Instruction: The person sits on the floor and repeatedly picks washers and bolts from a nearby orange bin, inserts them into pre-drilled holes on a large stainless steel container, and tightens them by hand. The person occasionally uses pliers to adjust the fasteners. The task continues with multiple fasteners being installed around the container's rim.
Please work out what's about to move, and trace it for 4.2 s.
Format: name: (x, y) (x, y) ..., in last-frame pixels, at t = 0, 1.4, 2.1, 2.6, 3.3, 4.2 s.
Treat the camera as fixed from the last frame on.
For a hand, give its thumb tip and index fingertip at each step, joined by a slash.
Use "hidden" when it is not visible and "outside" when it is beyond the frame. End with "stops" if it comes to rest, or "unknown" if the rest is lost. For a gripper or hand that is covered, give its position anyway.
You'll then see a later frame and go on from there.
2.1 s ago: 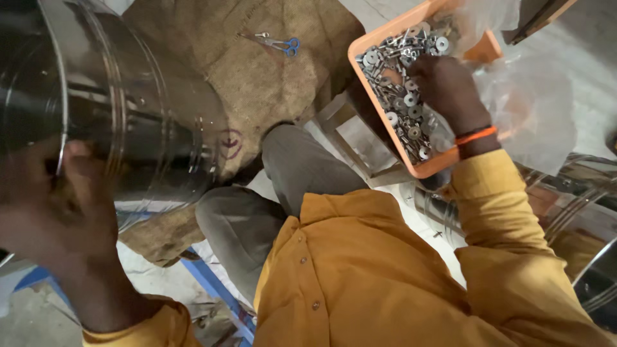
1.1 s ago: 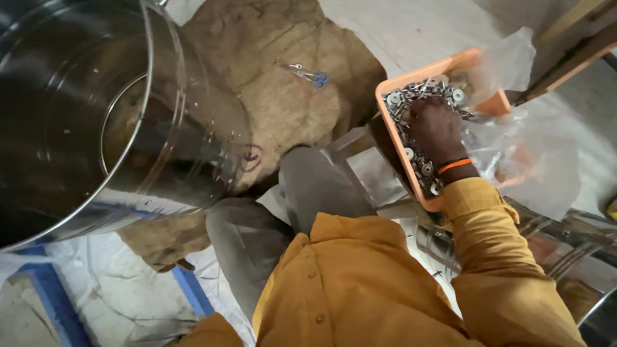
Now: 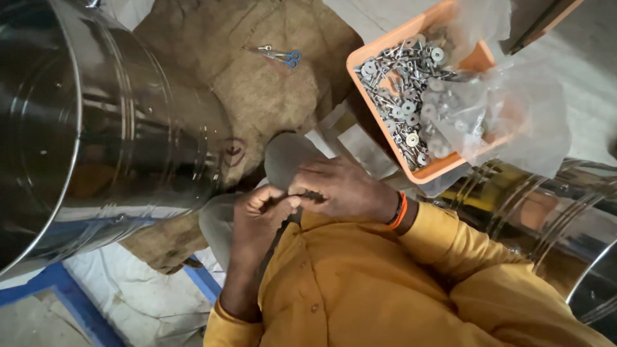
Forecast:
flat metal washer: hidden hidden (403, 87) (343, 141) (256, 220) (234, 213)
left hand: (294, 199)/(291, 204) (267, 221)/(272, 226) (269, 219)/(277, 224) (277, 217)/(283, 213) (248, 228)/(254, 228) (230, 220)/(237, 220)
right hand: (294, 204)/(299, 192) (405, 86)/(399, 80) (398, 102)/(394, 83) (365, 116)/(357, 112) (255, 231)/(245, 216) (255, 199)/(254, 201)

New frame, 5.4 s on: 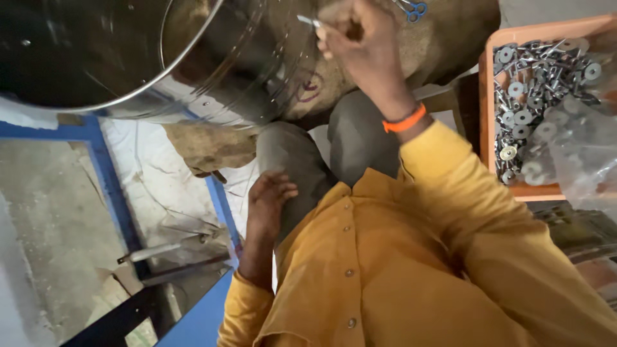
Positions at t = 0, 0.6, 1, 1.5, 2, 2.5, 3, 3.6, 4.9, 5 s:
large stainless steel container: (164, 53) (164, 53) (164, 53) (164, 53) (164, 53) (182, 24) (174, 25) (127, 38) (112, 41) (111, 34)
blue-handled scissors: (407, 7) (407, 7) (407, 7) outside (397, 3) (321, 47) (334, 31) hidden (309, 18) (336, 26)
small steel bolt: (308, 21) outside (360, 30) (371, 9) stops
left hand: (276, 183)/(280, 170) (266, 187)/(271, 188) (247, 188)/(252, 179) (104, 171)/(106, 176) (161, 13)/(168, 31) (173, 22)/(177, 37) (180, 22)/(178, 31) (187, 16)/(171, 23) (197, 19)/(169, 7) (195, 15)/(173, 13)
right hand: (325, 27)/(326, 22) (292, 0)/outside (367, 33)/(370, 28) (406, 7)/outside (413, 17)/(409, 3) (371, 44)/(351, 20) (369, 34)/(342, 16) (349, 26)/(325, 7) (311, 33)/(316, 23) (324, 39)/(336, 24)

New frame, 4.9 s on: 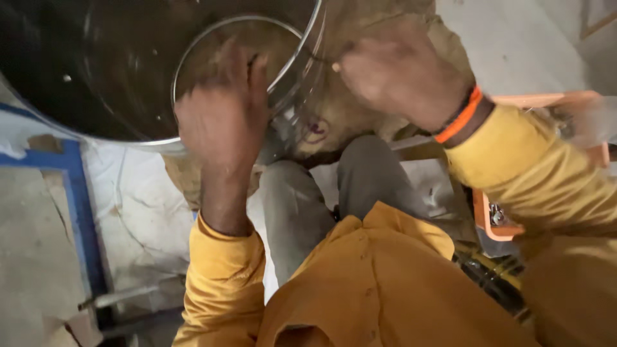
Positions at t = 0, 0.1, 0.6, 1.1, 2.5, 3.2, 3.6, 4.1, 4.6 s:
large stainless steel container: (178, 67) (180, 62) (181, 58) (183, 52) (169, 50) (175, 52) (184, 36) (193, 35) (193, 35)
blue-handled scissors: (328, 64) (350, 72) (364, 80) (341, 96) (312, 46) (325, 52) (373, 51) (411, 71) (434, 82)
left hand: (260, 58)/(238, 46) (260, 55)/(242, 51) (257, 54)/(240, 55) (264, 51)/(247, 56) (250, 51)/(231, 44) (253, 48)/(237, 45) (234, 49)/(231, 49) (236, 40)/(240, 28) (252, 43)/(249, 40)
right hand: (349, 77)/(354, 70) (353, 83)/(364, 72) (361, 80)/(356, 87) (331, 92)/(329, 89) (340, 68)/(337, 64) (358, 81)/(349, 76) (397, 77)/(386, 60) (406, 76)/(419, 57) (382, 86)/(386, 65)

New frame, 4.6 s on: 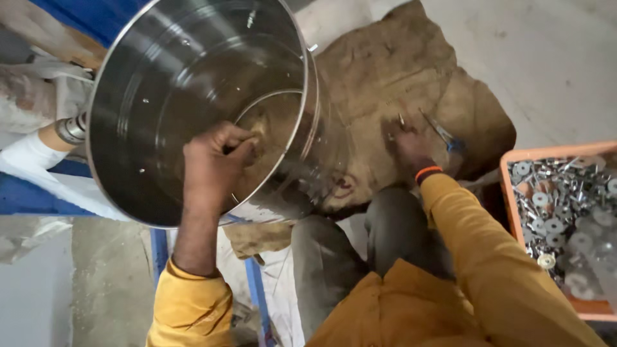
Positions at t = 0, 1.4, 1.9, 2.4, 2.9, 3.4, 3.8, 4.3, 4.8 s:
left hand: (253, 143)/(251, 141) (307, 138)/(317, 124) (317, 125)/(318, 122) (324, 123)/(328, 119) (322, 122)/(327, 120) (324, 120)/(328, 122) (326, 121)/(330, 121) (317, 126)/(319, 121) (315, 125)/(319, 121)
right hand: (392, 144)/(394, 124) (330, 148)/(336, 136) (334, 142)/(329, 141) (332, 150)/(338, 148) (325, 153)/(341, 151) (327, 149)/(342, 163) (325, 149)/(338, 162) stops

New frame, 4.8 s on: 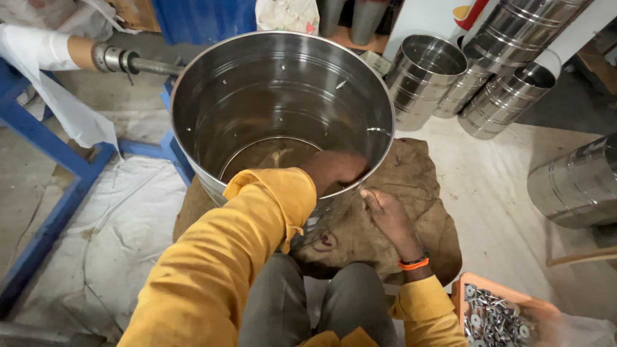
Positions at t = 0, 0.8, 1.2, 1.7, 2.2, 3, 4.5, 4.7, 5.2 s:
large stainless steel container: (282, 130) (282, 130) (282, 130) (282, 130) (282, 130) (282, 130) (284, 143) (304, 149) (303, 144)
blue-handled scissors: (423, 249) (423, 249) (423, 249) (423, 249) (423, 249) (423, 249) (423, 249) (423, 249) (425, 219)
left hand: (366, 170)/(366, 170) (359, 176)/(360, 175) (362, 172)/(364, 170) (365, 170)/(366, 171) (361, 164)/(361, 166) (356, 172)/(355, 172) (290, 182)/(269, 162) (328, 179)/(298, 171) (355, 182)/(328, 179)
right hand: (362, 193)/(366, 209) (363, 193)/(364, 208) (362, 194)/(361, 204) (369, 189)/(363, 204) (369, 186)/(363, 197) (371, 188)/(361, 203) (379, 272)/(370, 277) (379, 275)/(370, 277) (419, 240)/(429, 228)

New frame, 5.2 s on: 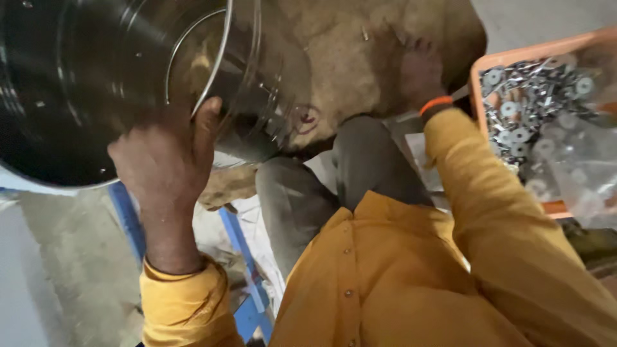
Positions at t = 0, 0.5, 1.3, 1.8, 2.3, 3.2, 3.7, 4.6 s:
large stainless steel container: (154, 82) (159, 79) (112, 145) (95, 157) (77, 169) (89, 170) (76, 185) (80, 185)
blue-handled scissors: (401, 38) (383, 46) (283, 91) (281, 96) (280, 101) (294, 120) (270, 99) (299, 128)
left hand: (213, 103)/(190, 118) (208, 103)/(189, 119) (194, 101)/(178, 100) (204, 96)/(175, 124) (194, 101)/(179, 108) (205, 100)/(185, 126) (210, 101)/(188, 127) (212, 103)/(195, 134)
right hand: (405, 70)/(411, 45) (384, 58)/(390, 54) (324, 103)/(288, 92) (262, 152)/(266, 143) (283, 118)/(284, 116) (284, 101)/(280, 121) (296, 109)/(273, 87) (279, 108)/(289, 110)

